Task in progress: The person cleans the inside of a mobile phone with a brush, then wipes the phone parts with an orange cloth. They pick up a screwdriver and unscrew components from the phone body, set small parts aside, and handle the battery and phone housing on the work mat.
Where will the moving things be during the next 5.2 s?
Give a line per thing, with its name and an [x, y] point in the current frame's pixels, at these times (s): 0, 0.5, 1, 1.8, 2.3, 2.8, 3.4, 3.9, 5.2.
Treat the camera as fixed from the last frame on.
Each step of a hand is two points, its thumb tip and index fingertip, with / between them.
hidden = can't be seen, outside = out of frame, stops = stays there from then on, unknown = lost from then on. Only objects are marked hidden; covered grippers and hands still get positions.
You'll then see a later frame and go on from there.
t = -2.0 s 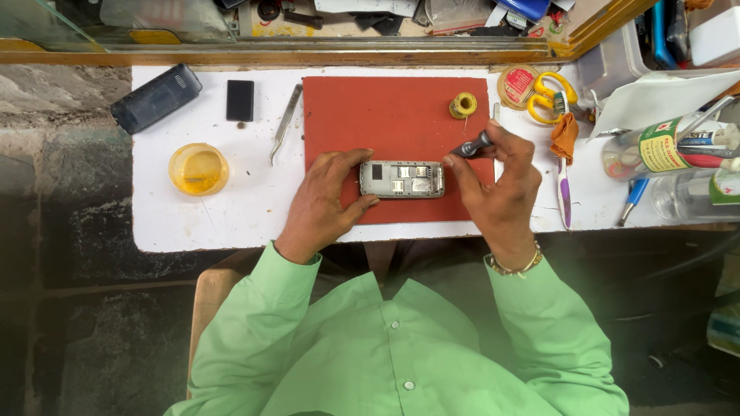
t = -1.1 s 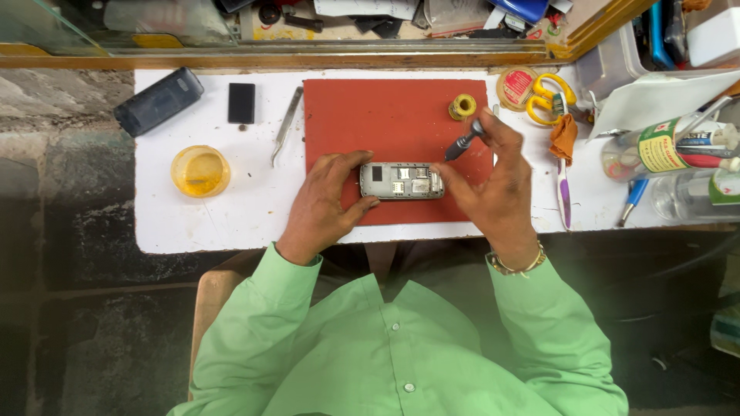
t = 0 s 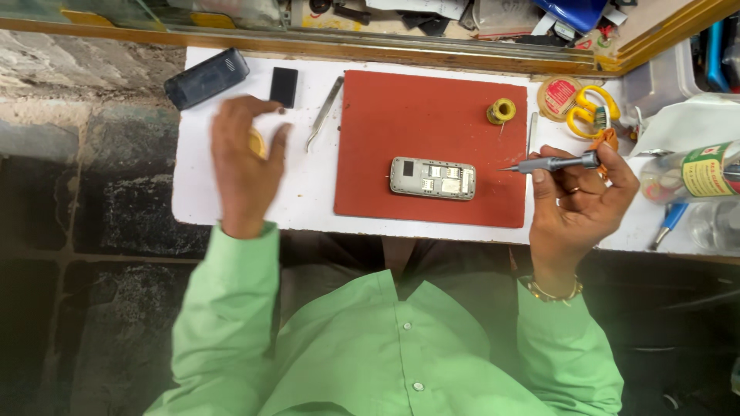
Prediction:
grey precision screwdriver: [555, 163] [560, 169] [558, 173] [563, 186] [532, 191] [543, 191] [554, 186] [552, 185] [512, 192]
left hand: [291, 130]/[277, 113] [258, 107]/[247, 103] [257, 104]/[249, 105] [245, 102]/[233, 96] [229, 103]/[216, 104] [230, 97]/[222, 92] [245, 107]/[236, 102] [251, 102]/[246, 98] [439, 189]/[425, 178]
right hand: [538, 169]/[596, 156] [546, 174]/[603, 162] [544, 177]/[600, 167] [542, 195]/[601, 178] [516, 199]/[569, 180] [526, 199]/[580, 181] [540, 192]/[593, 181] [539, 191]/[593, 181] [501, 199]/[562, 185]

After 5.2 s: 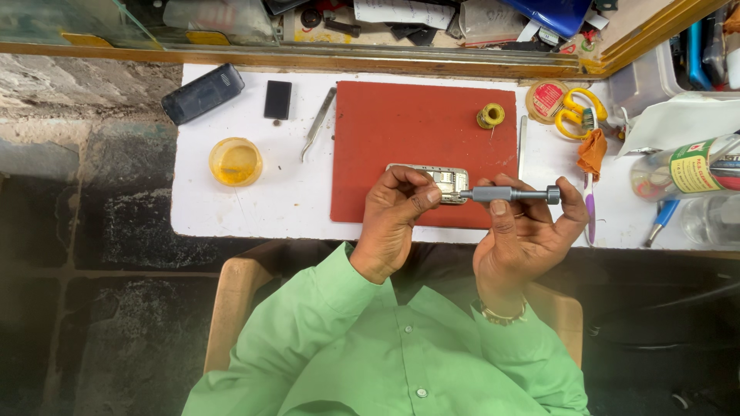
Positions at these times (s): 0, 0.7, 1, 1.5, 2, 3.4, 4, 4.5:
grey precision screwdriver: [505, 194] [508, 197] [511, 195] [484, 196] [420, 188] [401, 181] stops
left hand: [434, 193]/[420, 183] [434, 189]/[423, 183] [436, 196]/[424, 179] [399, 210]/[403, 158] [402, 203]/[402, 155] [397, 199]/[404, 170] [398, 201]/[404, 170] [393, 198]/[404, 169]
right hand: [495, 201]/[555, 186] [497, 203]/[559, 196] [500, 201]/[566, 192] [472, 208]/[526, 188] [416, 201]/[446, 172] [396, 197]/[406, 167] stops

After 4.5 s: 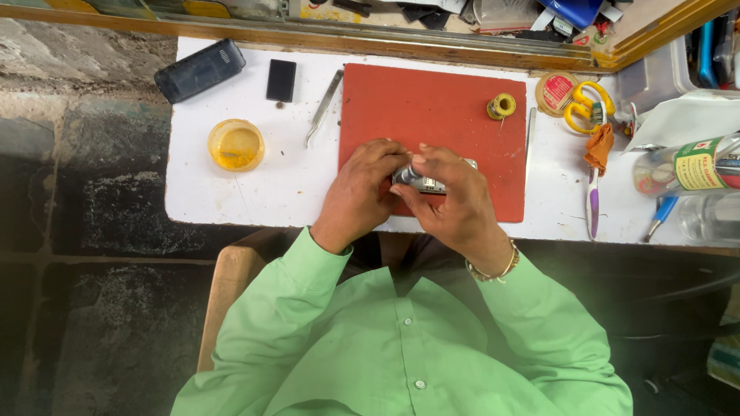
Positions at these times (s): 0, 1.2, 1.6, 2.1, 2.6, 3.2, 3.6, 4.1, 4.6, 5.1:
grey precision screwdriver: [408, 173] [417, 170] [410, 175] [412, 177] [415, 165] [413, 178] [424, 180] [424, 179] [436, 190] [419, 180]
dark phone back cover: [200, 70] [200, 70] [200, 70] [162, 38] [222, 72] [216, 74] stops
curved metal tweezers: [324, 107] [324, 107] [324, 107] [324, 107] [324, 107] [309, 136] [305, 142] stops
red work mat: [434, 141] [434, 141] [434, 141] [434, 141] [434, 141] [434, 141] [434, 141] [434, 143] [443, 153] [443, 149]
left hand: [394, 189]/[407, 159] [309, 115]/[286, 88] [220, 66]/[162, 40] [139, 57]/[135, 57] [232, 94]/[210, 80] [302, 155]/[279, 150] [295, 95]/[263, 87] [377, 134]/[334, 97] [389, 196]/[359, 148] [376, 222]/[361, 160]
right hand: [399, 188]/[416, 160] [410, 183]/[431, 152] [402, 189]/[417, 161] [407, 191]/[418, 168] [405, 186]/[431, 153] [405, 191]/[428, 169] [407, 191]/[442, 169] [406, 191]/[442, 170] [420, 203]/[455, 180] [404, 190]/[440, 173]

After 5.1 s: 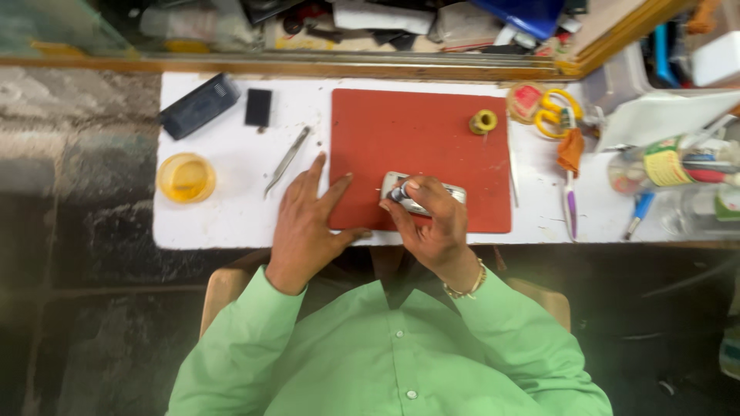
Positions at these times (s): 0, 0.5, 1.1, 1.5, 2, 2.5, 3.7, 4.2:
grey precision screwdriver: [400, 192] [508, 211] [552, 215] outside outside outside outside [412, 151]
red work mat: [420, 161] [414, 161] [401, 159] [389, 156] [387, 156] [390, 157] [411, 160] [421, 160]
left hand: [365, 236]/[347, 177] [338, 224]/[318, 177] [320, 219]/[302, 178] [309, 217]/[293, 178] [305, 217]/[290, 179] [311, 217]/[294, 177] [331, 224]/[314, 192] [342, 227]/[332, 207]
right hand: [388, 202]/[418, 183] [500, 207]/[516, 186] [545, 207]/[545, 199] outside outside outside [733, 157]/[736, 157] [406, 157]/[415, 154]

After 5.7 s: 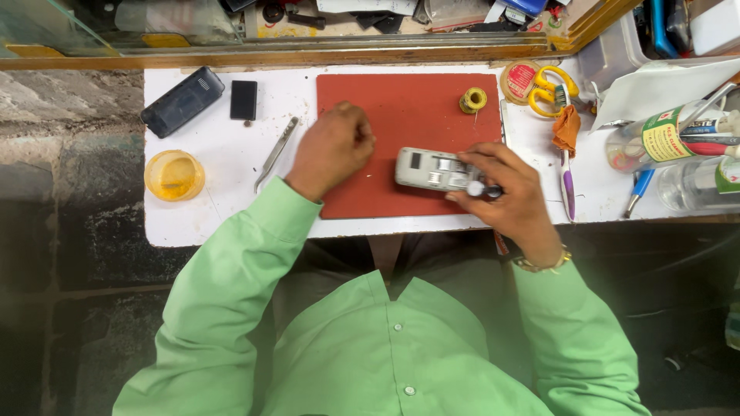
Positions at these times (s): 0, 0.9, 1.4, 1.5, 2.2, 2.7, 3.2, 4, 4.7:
grey precision screwdriver: [486, 191] [508, 168] [440, 205] [445, 210] outside outside outside outside [400, 102]
opened silver phone body: [439, 171] [416, 163] stops
left hand: [370, 136]/[363, 135] [390, 140]/[382, 129] [418, 189]/[428, 161] [424, 193]/[435, 169] [378, 197]/[387, 194] [365, 202]/[373, 198] [359, 199]/[369, 198] [320, 174]/[329, 169] [380, 181]/[379, 142]
right hand: [452, 194]/[462, 154] [471, 174]/[471, 166] [440, 208]/[433, 187] [447, 211]/[442, 193] outside outside outside outside [391, 114]/[402, 110]

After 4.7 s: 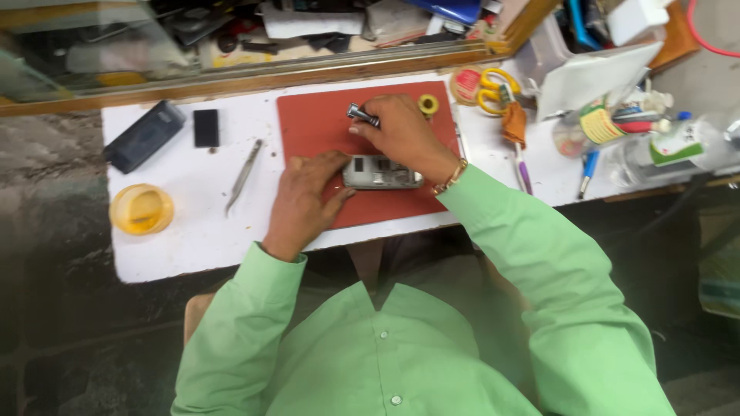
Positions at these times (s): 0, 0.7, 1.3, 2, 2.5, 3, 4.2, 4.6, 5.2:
grey precision screwdriver: [363, 116] [394, 108] [369, 100] [377, 101] [361, 104] [355, 111] outside [718, 124] [415, 168]
left hand: [353, 192]/[347, 155] [362, 203]/[350, 162] [326, 155]/[327, 148] [334, 127]/[333, 123] [311, 118]/[316, 114] [291, 127]/[295, 121] [289, 168]/[275, 153] [324, 190]/[302, 170] [350, 185]/[327, 171]
right hand: [355, 128]/[366, 122] [381, 122]/[384, 119] [361, 111]/[361, 105] [365, 107]/[373, 109] [349, 111]/[349, 107] [345, 128]/[356, 123] outside outside [429, 165]/[414, 152]

